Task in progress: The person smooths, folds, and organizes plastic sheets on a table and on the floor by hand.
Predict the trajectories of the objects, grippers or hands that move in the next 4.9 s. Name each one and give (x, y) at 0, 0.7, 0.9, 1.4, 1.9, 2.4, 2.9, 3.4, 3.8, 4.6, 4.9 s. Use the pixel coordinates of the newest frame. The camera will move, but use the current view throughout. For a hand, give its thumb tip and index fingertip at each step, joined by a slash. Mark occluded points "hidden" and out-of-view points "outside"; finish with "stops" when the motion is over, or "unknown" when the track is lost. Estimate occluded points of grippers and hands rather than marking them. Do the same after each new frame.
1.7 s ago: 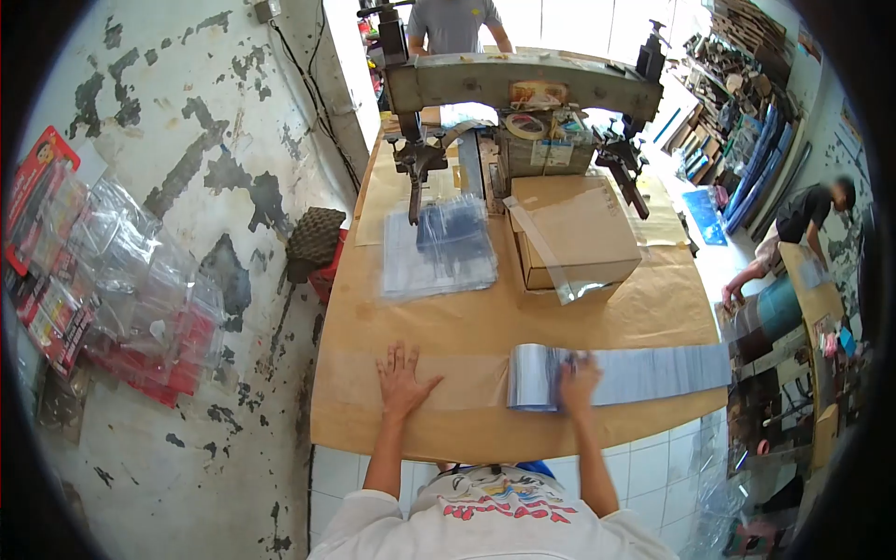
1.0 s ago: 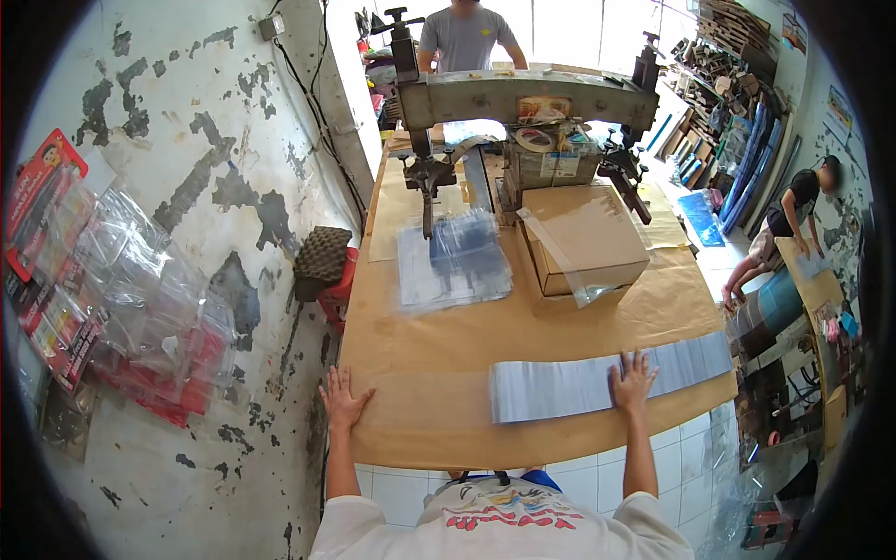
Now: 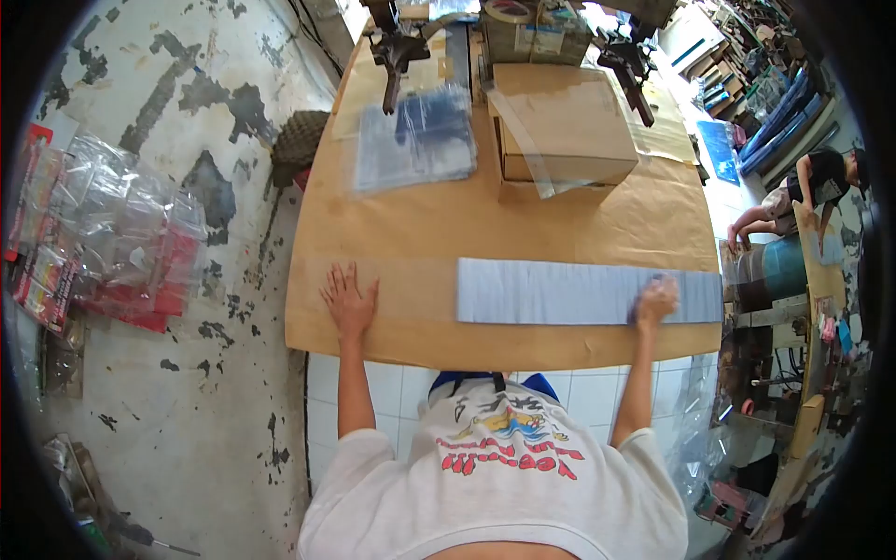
stack of long bluish plastic strips: (591, 294) (581, 294) (580, 293) (621, 242) (679, 235) (625, 276) (583, 281) (553, 274) (558, 273) (614, 265) (595, 278)
long clear plastic sheet: (378, 290) (372, 284) (373, 284) (392, 280) (377, 267) (377, 274) (347, 272) (351, 271) (360, 276) (352, 282) (356, 283)
left hand: (377, 283)/(350, 265) (379, 273)/(350, 257) (379, 272)/(349, 257) (362, 271)/(358, 263) (219, 260)/(212, 262) (384, 277)/(347, 253) (299, 262)/(283, 257) (398, 273)/(380, 255) (390, 275)/(387, 264) (265, 257)/(256, 253) (376, 275)/(337, 259)
right hand: (650, 282)/(662, 274) (455, 299)/(476, 269) (459, 295)/(476, 264) (634, 199)/(645, 179) unknown

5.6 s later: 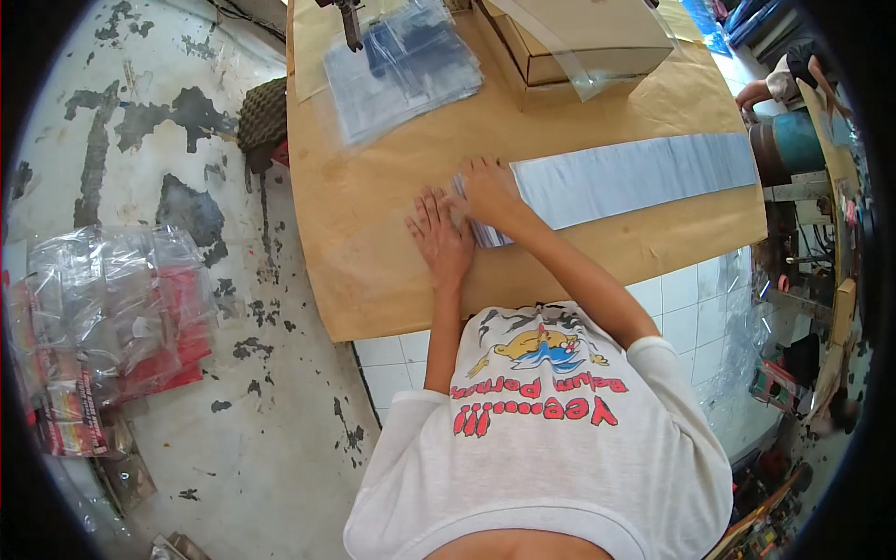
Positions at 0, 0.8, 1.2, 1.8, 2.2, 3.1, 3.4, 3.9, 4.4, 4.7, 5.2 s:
stack of long bluish plastic strips: (613, 182) (576, 190) (574, 191) (706, 129) (711, 167) (617, 197) (564, 203) (563, 202) (668, 116) (718, 156) (671, 178)
long clear plastic sheet: (392, 246) (353, 255) (353, 255) (456, 216) (427, 220) (404, 246) (352, 252) (348, 264) (449, 230) stops
left hand: (466, 216)/(437, 191) (428, 220)/(405, 211) (431, 213)/(425, 208) (445, 229)/(401, 205) (289, 266)/(275, 277) (457, 236)/(428, 204) (361, 252)/(343, 239) (412, 234)/(404, 243) (425, 237)/(384, 218) (282, 270)/(258, 276) (481, 220)/(455, 191)
right hand: (450, 195)/(464, 165) (469, 229)/(464, 198) (454, 245)/(450, 200) (752, 120)/(746, 106) unknown

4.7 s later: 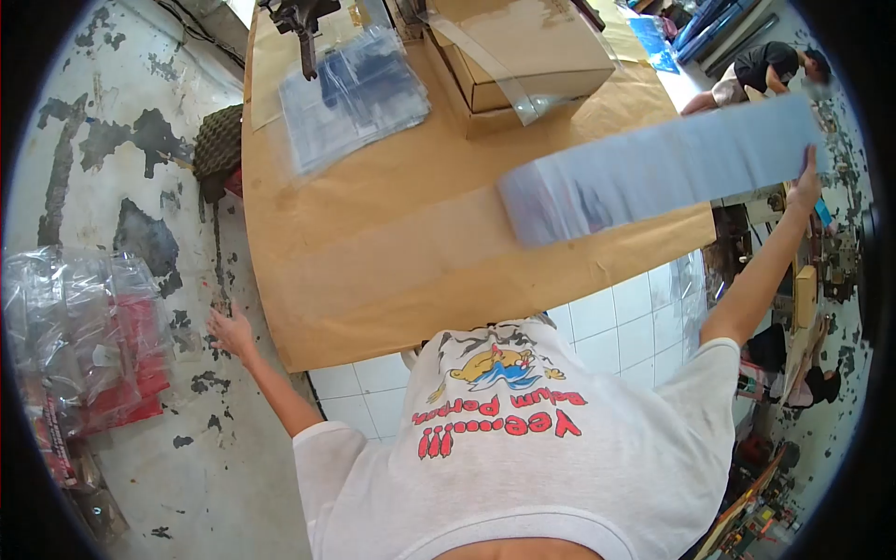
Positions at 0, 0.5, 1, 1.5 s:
stack of long bluish plastic strips: (661, 168) (613, 193) (593, 222) (556, 213)
long clear plastic sheet: (385, 256) (391, 253) (368, 254) (354, 257)
left hand: (236, 300)/(213, 307) (428, 245)/(402, 218) (364, 258)/(332, 234) (421, 251)/(410, 231)
right hand: (807, 151)/(805, 156) (519, 177)/(533, 160) (551, 227)/(551, 207) (468, 272)/(484, 219)

